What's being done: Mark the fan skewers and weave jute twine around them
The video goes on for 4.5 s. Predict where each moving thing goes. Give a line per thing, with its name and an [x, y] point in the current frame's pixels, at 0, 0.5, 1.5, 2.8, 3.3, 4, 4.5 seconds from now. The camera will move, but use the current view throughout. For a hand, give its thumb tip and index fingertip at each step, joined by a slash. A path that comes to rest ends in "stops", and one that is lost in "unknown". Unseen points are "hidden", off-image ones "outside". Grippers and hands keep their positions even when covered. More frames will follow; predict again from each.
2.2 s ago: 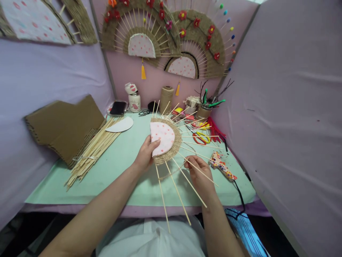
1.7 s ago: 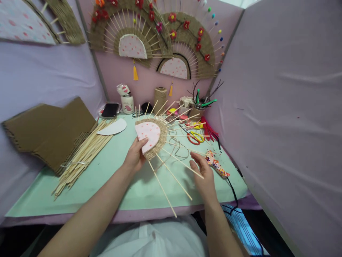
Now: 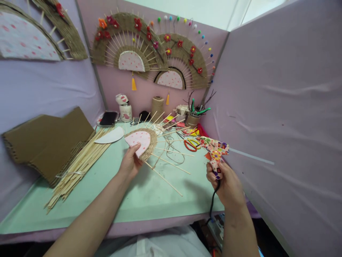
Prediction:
skewer fan with pink dotted center: [147, 142] [151, 143] [149, 144] [154, 147] [149, 145] stops
floral hot glue gun: [215, 151] [217, 159] [223, 158] [183, 163] [203, 156] [187, 170] [182, 172]
left hand: [142, 145]/[141, 140] [144, 147]/[143, 141] [144, 146]/[142, 141] [147, 152]/[143, 140] [144, 149]/[140, 140] stops
right hand: [216, 162]/[215, 166] [210, 170]/[211, 170] [223, 159]/[210, 164] [176, 171]/[173, 165] [196, 161]/[194, 155] [182, 181]/[187, 189] [178, 180]/[183, 188]

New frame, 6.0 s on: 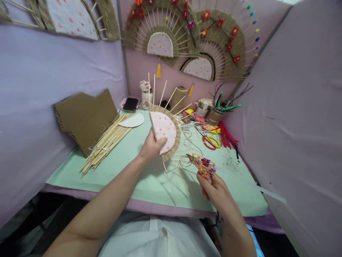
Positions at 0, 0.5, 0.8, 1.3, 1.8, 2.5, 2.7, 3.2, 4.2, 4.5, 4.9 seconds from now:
skewer fan with pink dotted center: [170, 133] [166, 131] [165, 131] [167, 131] [176, 137] [179, 139] [179, 139] [178, 139] [176, 138] [174, 137] [175, 135]
floral hot glue gun: [204, 166] [242, 163] [234, 168] [234, 169] [237, 173] stops
loose jute twine strand: [187, 149] [187, 149] [187, 149] [187, 149] [195, 159] [196, 159] [196, 159] [198, 160] [204, 155] [202, 149] [202, 149]
left hand: [166, 139]/[162, 127] [161, 133]/[158, 126] [160, 132]/[157, 126] [161, 133]/[159, 126] [168, 138]/[165, 129] [171, 141]/[169, 131] [171, 142]/[169, 131] [170, 141]/[169, 131] [167, 139]/[170, 135] [166, 137]/[170, 133] [169, 138]/[171, 132]
right hand: [198, 174]/[202, 184] [230, 169]/[230, 170] [236, 174]/[238, 167] [232, 168]/[230, 164] [199, 163]/[195, 163] [197, 160]/[191, 163] [196, 160]/[190, 163] [198, 161]/[194, 165] [210, 158]/[206, 155] [213, 161]/[209, 158] [211, 167]/[206, 166]

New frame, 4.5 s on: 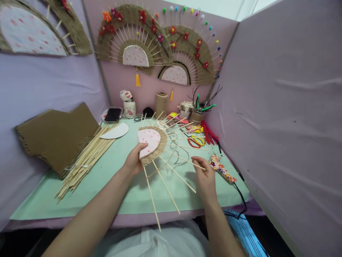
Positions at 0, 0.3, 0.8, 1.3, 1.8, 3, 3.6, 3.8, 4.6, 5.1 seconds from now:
skewer fan with pink dotted center: [157, 143] [158, 141] [156, 141] [154, 140] [151, 140] [158, 141] [155, 145] [154, 145] [153, 144] [152, 144]
floral hot glue gun: [220, 167] [220, 167] [218, 166] [228, 157] [216, 154] [194, 159] [175, 150] [168, 150] [165, 147] [169, 149]
left hand: [148, 145]/[153, 140] [152, 145]/[154, 139] [151, 144]/[144, 133] [149, 143]/[149, 134] [148, 144]/[150, 136] [151, 144]/[146, 133] [154, 147]/[157, 144] unknown
right hand: [195, 161]/[192, 158] [193, 167]/[190, 166] [221, 172]/[223, 163] [229, 163]/[222, 160] [214, 159]/[209, 157] [184, 165]/[183, 169] [164, 154]/[163, 151] [157, 154]/[155, 152] [157, 152]/[156, 154] [161, 153]/[161, 153]

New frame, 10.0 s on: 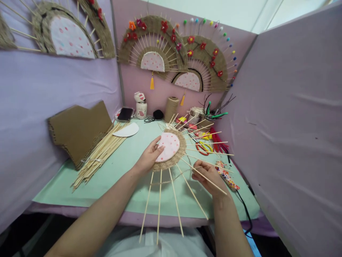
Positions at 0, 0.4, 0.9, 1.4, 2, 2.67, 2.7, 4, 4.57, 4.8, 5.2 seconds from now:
skewer fan with pink dotted center: [174, 150] [174, 151] [174, 152] [170, 150] [166, 150] [167, 150] [167, 150] [170, 152] [171, 153] [171, 153] [169, 151]
loose jute twine strand: [191, 168] [194, 166] [198, 165] [203, 166] [211, 165] [212, 165] [212, 165] [192, 159] stops
right hand: [195, 166]/[196, 169] [199, 163]/[200, 167] [204, 164]/[204, 167] [206, 167]/[208, 158] [217, 166]/[220, 163] [218, 164]/[223, 162] [218, 164]/[223, 161] [195, 155]/[201, 157] stops

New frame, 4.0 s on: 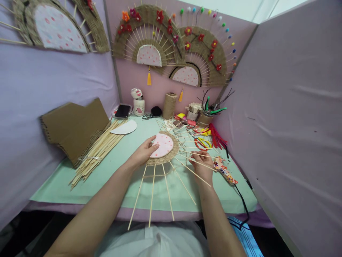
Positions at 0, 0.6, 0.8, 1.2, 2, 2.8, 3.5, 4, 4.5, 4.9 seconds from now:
loose jute twine strand: [190, 155] [191, 156] [190, 157] [189, 156] [181, 158] stops
right hand: [193, 151]/[199, 153] [194, 151]/[198, 153] [193, 150]/[197, 153] [195, 151]/[198, 153] [181, 160]/[179, 160] [185, 158]/[184, 158] [185, 158]/[186, 159] [184, 159]/[187, 162] [187, 162]/[184, 160] [187, 165]/[185, 158]

